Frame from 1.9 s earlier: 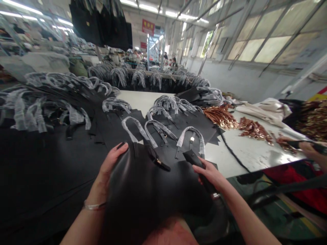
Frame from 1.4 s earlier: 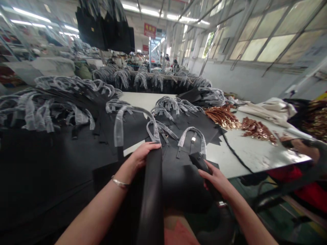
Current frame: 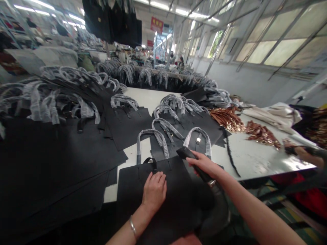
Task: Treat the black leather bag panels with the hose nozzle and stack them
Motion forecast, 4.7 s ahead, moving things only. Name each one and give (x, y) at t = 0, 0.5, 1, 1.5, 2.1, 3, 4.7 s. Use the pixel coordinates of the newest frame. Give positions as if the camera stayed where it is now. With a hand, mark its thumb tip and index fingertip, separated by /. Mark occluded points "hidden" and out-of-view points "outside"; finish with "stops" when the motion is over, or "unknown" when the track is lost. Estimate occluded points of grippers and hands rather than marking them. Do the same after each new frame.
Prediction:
black hose nozzle: (193, 162) (194, 156) (188, 160) (164, 172) (163, 162) (152, 182) hidden
black leather bag panel with wrapped handle: (157, 201) (154, 195) (157, 200) (150, 185) (153, 205) (155, 202) (132, 125)
left hand: (164, 182)/(167, 176) (163, 182)/(167, 176) (163, 184)/(168, 177) (162, 189)/(165, 185) (161, 192)/(165, 186) (162, 199)/(165, 194) (136, 125)/(126, 109)
right hand: (186, 160)/(184, 155) (187, 149)/(186, 146) (181, 160)/(181, 150) (161, 176)/(156, 168) (159, 169)/(157, 156) (152, 194)/(143, 184) unknown

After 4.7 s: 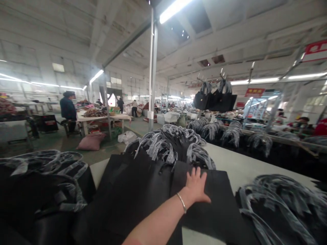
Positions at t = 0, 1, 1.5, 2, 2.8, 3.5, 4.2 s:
black leather bag panel with wrapped handle: (205, 201) (201, 195) stops

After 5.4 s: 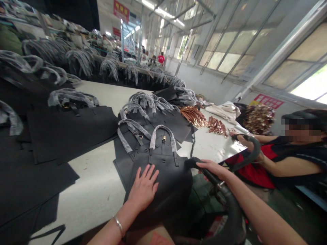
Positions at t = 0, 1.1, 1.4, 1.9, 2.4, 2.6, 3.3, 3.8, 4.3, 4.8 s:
black hose nozzle: (201, 169) (198, 176) (192, 180) (190, 171) (159, 169) (152, 162) (156, 164) (150, 161) (176, 163) (157, 169)
left hand: (156, 183)/(159, 172) (156, 183)/(159, 171) (156, 183)/(159, 171) (157, 183)/(159, 171) (165, 193)/(164, 178) (166, 193)/(165, 179) (166, 193)/(164, 179) (166, 192)/(164, 179) (148, 167)/(145, 160) (142, 163)/(141, 161)
right hand: (196, 161)/(196, 163) (196, 180)/(190, 168) (189, 182)/(183, 171) (184, 168)/(184, 169) (154, 170)/(152, 166) (146, 163)/(148, 163) (146, 163)/(149, 163) (143, 159)/(145, 157) (171, 162)/(170, 153) (154, 170)/(152, 158)

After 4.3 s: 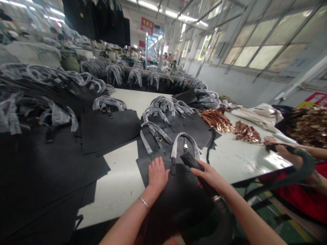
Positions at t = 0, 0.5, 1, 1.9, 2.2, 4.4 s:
black hose nozzle: (196, 170) (176, 173) (175, 165) (180, 170) (185, 173) hidden
black leather bag panel with wrapped handle: (183, 199) (184, 198) (180, 198) (177, 200) (176, 193) (180, 212)
left hand: (167, 169)/(164, 162) (161, 165)/(160, 163) (160, 167)/(159, 165) (152, 171)/(152, 170) (152, 156)/(156, 152) (163, 170)/(164, 172)
right hand: (191, 169)/(190, 158) (173, 174)/(171, 162) (172, 167)/(170, 155) (176, 169)/(176, 157) (184, 179)/(185, 165) unknown

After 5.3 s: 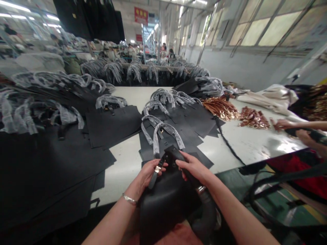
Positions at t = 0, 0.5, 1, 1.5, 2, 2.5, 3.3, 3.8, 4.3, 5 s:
black hose nozzle: (180, 163) (176, 176) (199, 168) (204, 170) (206, 165) (205, 156) (222, 171) (218, 178) (215, 175) (192, 170)
black leather bag panel with wrapped handle: (169, 199) (167, 198) (169, 192) (170, 191) (171, 192) (168, 190) (153, 182) (129, 172) (146, 175) (167, 178)
left hand: (163, 162)/(164, 163) (165, 171)/(162, 163) (157, 167)/(151, 158) (156, 165)/(154, 161) (156, 165)/(154, 161) (148, 163)/(146, 160) (132, 156)/(131, 158) (111, 143)/(113, 140) unknown
right hand: (177, 164)/(175, 154) (175, 181)/(172, 165) (194, 168)/(193, 157) (199, 165)/(197, 165) (199, 160)/(199, 162) (196, 150)/(197, 151) (215, 166)/(213, 158) (214, 176)/(213, 164) (211, 172)/(212, 161) (186, 169)/(183, 162)

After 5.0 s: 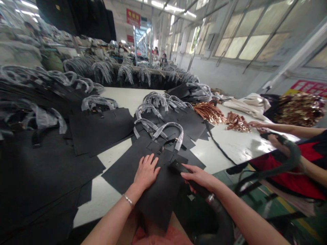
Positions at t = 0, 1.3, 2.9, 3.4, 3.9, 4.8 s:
black hose nozzle: (187, 175) (166, 164) hidden (195, 173) (181, 154) (186, 141)
black leather bag panel with wrapped handle: (161, 184) (166, 193) (162, 176) (104, 133) (94, 141) (94, 141)
left hand: (159, 167)/(158, 158) (161, 177)/(158, 169) (147, 156)/(140, 150) (101, 104)/(92, 99) (164, 161)/(164, 153) (161, 158)/(162, 152)
right hand: (181, 174)/(177, 167) (163, 163)/(160, 157) unknown

